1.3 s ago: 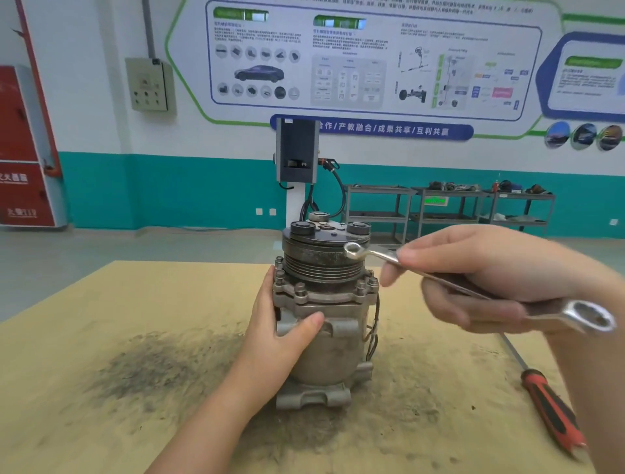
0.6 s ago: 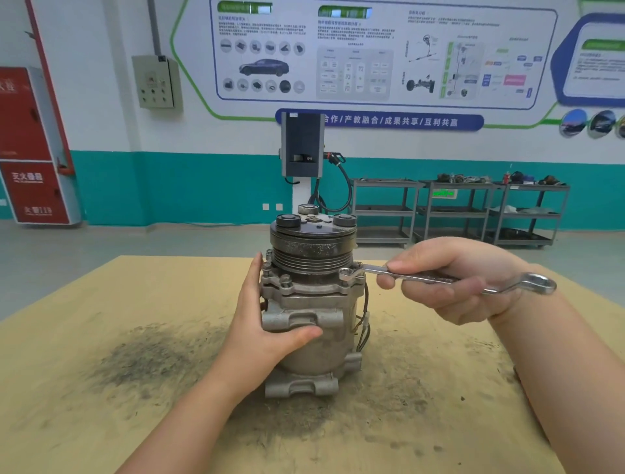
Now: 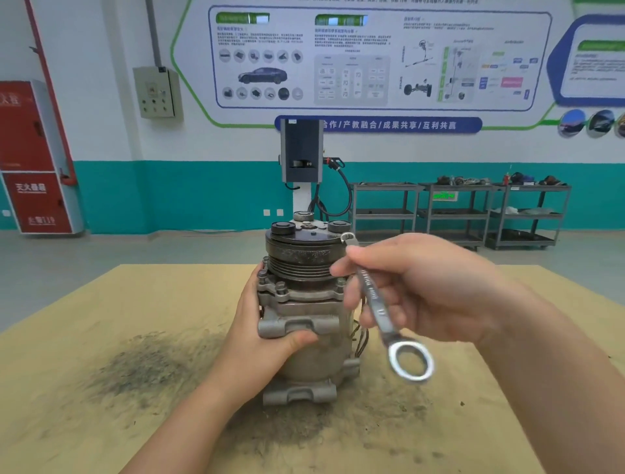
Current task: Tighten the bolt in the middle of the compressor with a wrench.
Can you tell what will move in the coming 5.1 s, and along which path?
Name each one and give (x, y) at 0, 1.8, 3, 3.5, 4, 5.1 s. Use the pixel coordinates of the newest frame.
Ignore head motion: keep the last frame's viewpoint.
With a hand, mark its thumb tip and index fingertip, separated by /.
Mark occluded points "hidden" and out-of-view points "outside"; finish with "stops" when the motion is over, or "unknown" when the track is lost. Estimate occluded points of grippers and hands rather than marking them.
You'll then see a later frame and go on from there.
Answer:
silver double-ended ring wrench: (373, 298) (326, 333) (266, 287) (414, 317) (347, 334) (434, 288)
left hand: (320, 337)/(280, 262) (321, 322)/(278, 265) (308, 326)/(296, 285) (312, 334)/(268, 259) stops
right hand: (342, 256)/(330, 281) (310, 283)/(306, 308) (279, 266)/(261, 274) (364, 292)/(359, 320) (322, 296)/(314, 321) (376, 277)/(369, 306)

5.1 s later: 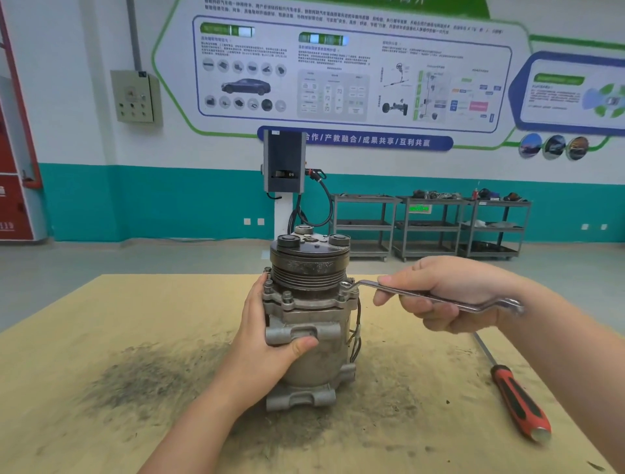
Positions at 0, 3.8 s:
silver double-ended ring wrench: (428, 296) (364, 327)
right hand: (377, 287)/(370, 313) (358, 274)/(336, 301)

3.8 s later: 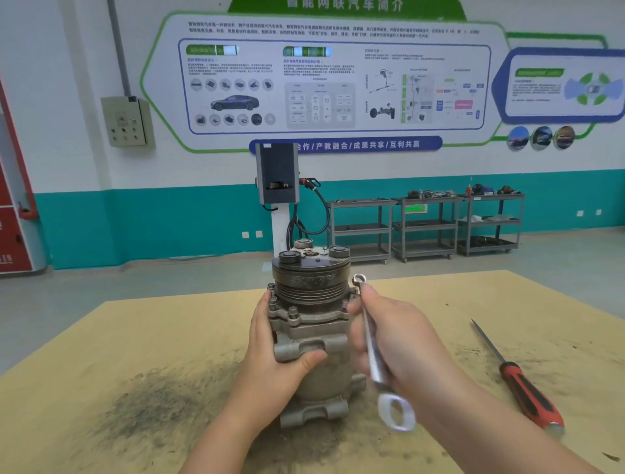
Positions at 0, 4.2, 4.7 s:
silver double-ended ring wrench: (371, 337) (423, 321) (303, 347)
right hand: (360, 285)/(341, 314) (379, 308)/(368, 335) (296, 320)/(285, 344)

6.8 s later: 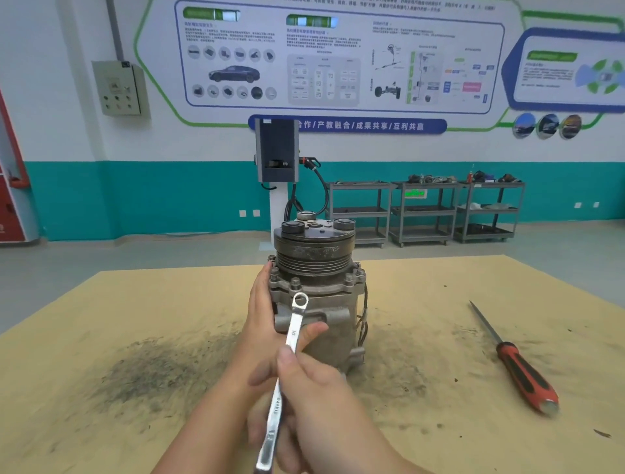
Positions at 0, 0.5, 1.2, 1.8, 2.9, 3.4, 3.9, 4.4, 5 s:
silver double-ended ring wrench: (280, 386) (422, 296) (426, 262) (367, 338) (440, 260) (446, 271) (411, 262) (407, 255) (383, 299)
grey metal compressor with black pulley: (314, 306) (313, 306) (319, 305) (323, 304) (322, 307) (327, 304) (333, 306) (334, 306) (329, 309)
left hand: (336, 329)/(280, 260) (332, 323)/(275, 254) (314, 301)/(265, 251) (333, 301)/(306, 241) (332, 300)/(268, 241) (353, 298)/(264, 242) (370, 319)/(287, 245) (349, 323)/(276, 248) (348, 329)/(273, 251)
right hand: (271, 353)/(247, 380) (396, 275)/(386, 294) (392, 262)/(427, 272) (339, 289)/(342, 327) (429, 246)/(426, 245) (417, 255)/(415, 257) (371, 251)/(363, 240) (399, 249)/(403, 244) (359, 285)/(361, 279)

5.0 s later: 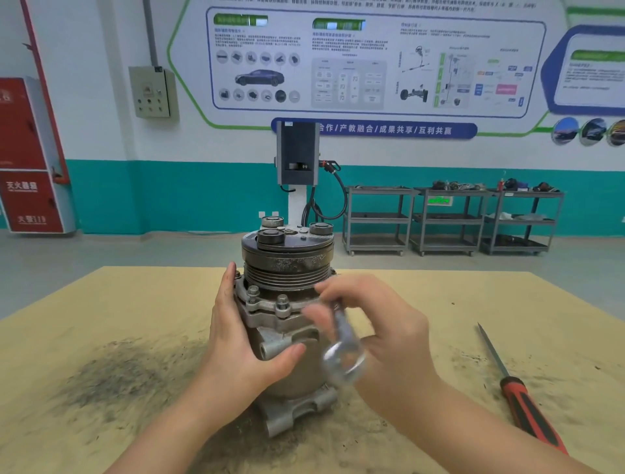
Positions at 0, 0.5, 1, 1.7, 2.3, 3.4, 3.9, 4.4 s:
silver double-ended ring wrench: (341, 323) (400, 266) (402, 258) (427, 257) (396, 261) (441, 272) (407, 263) (444, 257)
right hand: (313, 304)/(319, 296) (390, 254)/(388, 253) (397, 242)/(385, 248) (411, 240)/(402, 243) (385, 250)/(377, 253) (400, 245)/(395, 244) (400, 247)/(392, 251) (405, 239)/(408, 239)

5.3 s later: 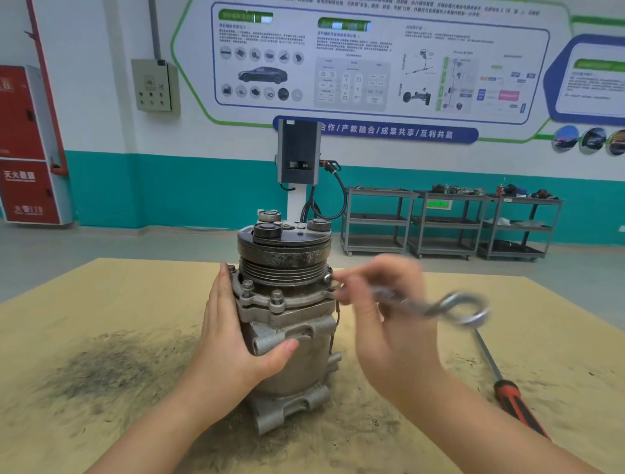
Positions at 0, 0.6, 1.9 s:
silver double-ended ring wrench: (395, 298) (395, 262) (399, 264)
right hand: (354, 270)/(351, 270) (383, 254)/(385, 252) (387, 253)/(384, 247)

